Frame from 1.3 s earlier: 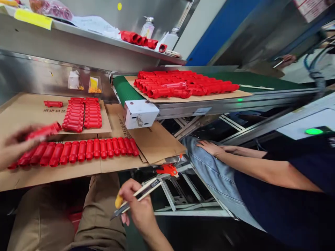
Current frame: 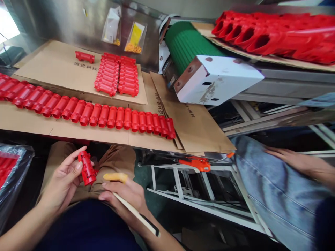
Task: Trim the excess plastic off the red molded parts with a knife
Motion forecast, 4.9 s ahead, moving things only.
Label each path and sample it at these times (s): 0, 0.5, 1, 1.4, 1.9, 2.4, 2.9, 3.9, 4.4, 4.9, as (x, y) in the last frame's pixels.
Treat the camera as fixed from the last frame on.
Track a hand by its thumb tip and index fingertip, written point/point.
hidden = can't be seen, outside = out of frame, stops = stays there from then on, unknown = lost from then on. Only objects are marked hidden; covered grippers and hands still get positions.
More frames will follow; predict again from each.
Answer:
cream utility knife: (135, 213) (129, 217) (133, 212) (133, 212) (127, 212) (126, 216) (129, 211) (134, 187) (135, 214) (135, 211)
red molded plastic tube: (87, 168) (87, 170) (88, 170) (89, 170) (92, 174) (91, 174) (93, 174) (86, 176) stops
left hand: (85, 160)/(85, 147) (87, 163)/(89, 154) (87, 162)/(89, 154) (88, 162)/(90, 154) (95, 176)/(90, 173) (94, 177)/(89, 173) (94, 177)/(90, 174) (93, 179)/(90, 165) (93, 175)/(88, 168) (92, 177)/(88, 169)
right hand: (99, 198)/(100, 188) (101, 199)/(95, 193) (102, 198)/(98, 192) (102, 200)/(98, 194) (104, 187)/(99, 181) (106, 186)/(100, 181) (105, 186)/(102, 181) (106, 177)/(105, 176) (104, 193)/(101, 184) (104, 192)/(101, 185)

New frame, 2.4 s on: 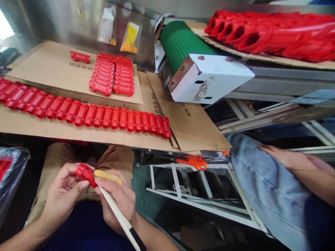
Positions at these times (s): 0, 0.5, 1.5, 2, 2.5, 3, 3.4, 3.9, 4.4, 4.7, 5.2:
cream utility knife: (120, 217) (123, 211) (129, 187) (128, 214) (129, 211) (131, 209) (131, 203) (116, 172) (128, 202) (126, 201) (125, 210)
red molded plastic tube: (86, 175) (88, 175) (80, 177) (79, 175) (80, 178) (80, 175) (84, 173) (82, 174) (82, 170) (89, 177) (89, 180)
left hand: (89, 178)/(84, 174) (89, 178)/(85, 175) (88, 180)/(85, 166) (88, 176)/(83, 169) (86, 178)/(83, 170) (85, 175)/(79, 163) (84, 167)/(84, 156) (88, 178)/(79, 161) (81, 169)/(78, 153) (88, 174)/(86, 163) (91, 181)/(87, 168)
right hand: (101, 187)/(94, 182) (100, 187)/(96, 182) (101, 178)/(100, 177) (98, 194)/(94, 185) (98, 193)/(95, 186) (101, 191)/(99, 186) (100, 186)/(99, 182) (109, 168)/(105, 166) (120, 215)/(111, 215) (102, 180)/(98, 174) (99, 189)/(94, 180)

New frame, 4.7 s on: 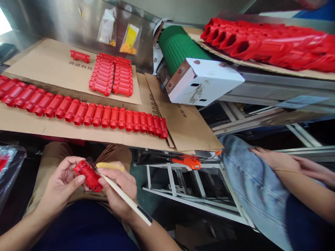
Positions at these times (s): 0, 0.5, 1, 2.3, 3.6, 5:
cream utility knife: (125, 198) (123, 206) (128, 209) (140, 191) (125, 165) (126, 210)
red molded plastic tube: (88, 176) (88, 179) (88, 178) (88, 184) (82, 184) (79, 166)
left hand: (87, 172)/(85, 162) (90, 180)/(86, 167) (89, 179)/(84, 167) (89, 178)/(87, 165) (88, 165)/(97, 159) (77, 163)/(80, 152)
right hand: (101, 178)/(98, 172) (98, 186)/(94, 177) (102, 185)/(98, 180) (110, 176)/(104, 175) (98, 169)/(98, 176) (94, 195)/(88, 189)

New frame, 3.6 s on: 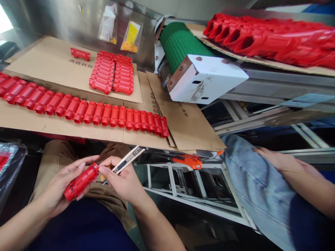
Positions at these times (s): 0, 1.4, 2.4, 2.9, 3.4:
cream utility knife: (125, 163) (125, 207) (131, 194) (129, 206) (128, 204)
red molded plastic tube: (82, 181) (79, 163) (80, 164) stops
left hand: (88, 162)/(97, 157) (77, 160)/(80, 149) (79, 160)/(83, 148) stops
right hand: (97, 166)/(97, 173) (93, 192)/(87, 185) (111, 166)/(105, 165) (95, 192)/(89, 186) (94, 191)/(90, 187)

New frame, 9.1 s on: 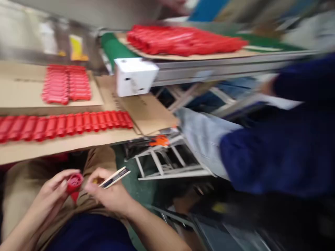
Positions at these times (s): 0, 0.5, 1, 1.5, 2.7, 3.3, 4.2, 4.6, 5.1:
cream utility knife: (113, 178) (78, 176) (85, 189) (79, 195) (78, 205) (75, 193) (75, 198) (75, 195) (78, 196)
red molded plastic tube: hidden (56, 180) (41, 175) (43, 177) (44, 180) (47, 181) stops
right hand: (74, 188)/(83, 189) (54, 176)/(62, 191) (59, 189)/(56, 186) (57, 198)/(44, 191) (54, 200)/(45, 195) (56, 186)/(49, 180) (58, 186)/(50, 182) stops

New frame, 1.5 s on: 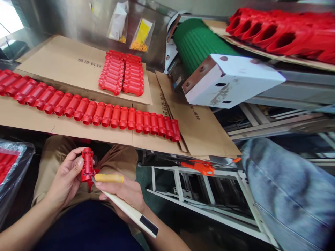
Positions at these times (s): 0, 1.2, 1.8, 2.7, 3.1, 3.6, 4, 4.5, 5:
cream utility knife: (128, 210) (122, 219) (123, 204) (122, 210) (125, 208) (125, 209) (147, 179) (131, 188) (131, 214)
red molded plastic tube: (87, 165) (88, 168) (90, 171) (90, 171) (90, 172) (91, 173) (93, 178) (84, 173) (85, 169)
left hand: (86, 159)/(87, 150) (88, 161)/(90, 153) (92, 173)/(87, 167) (92, 175)/(87, 169) (92, 175)/(88, 170) (94, 176)/(89, 171) (90, 172)/(85, 158) (91, 175)/(88, 162) (84, 167)/(88, 157)
right hand: (100, 196)/(94, 186) (96, 196)/(91, 188) (102, 183)/(98, 174) (102, 183)/(98, 178) (102, 183)/(98, 178) (101, 184)/(98, 178) (126, 175)/(119, 171) (104, 178)/(103, 178) (101, 199)/(96, 189)

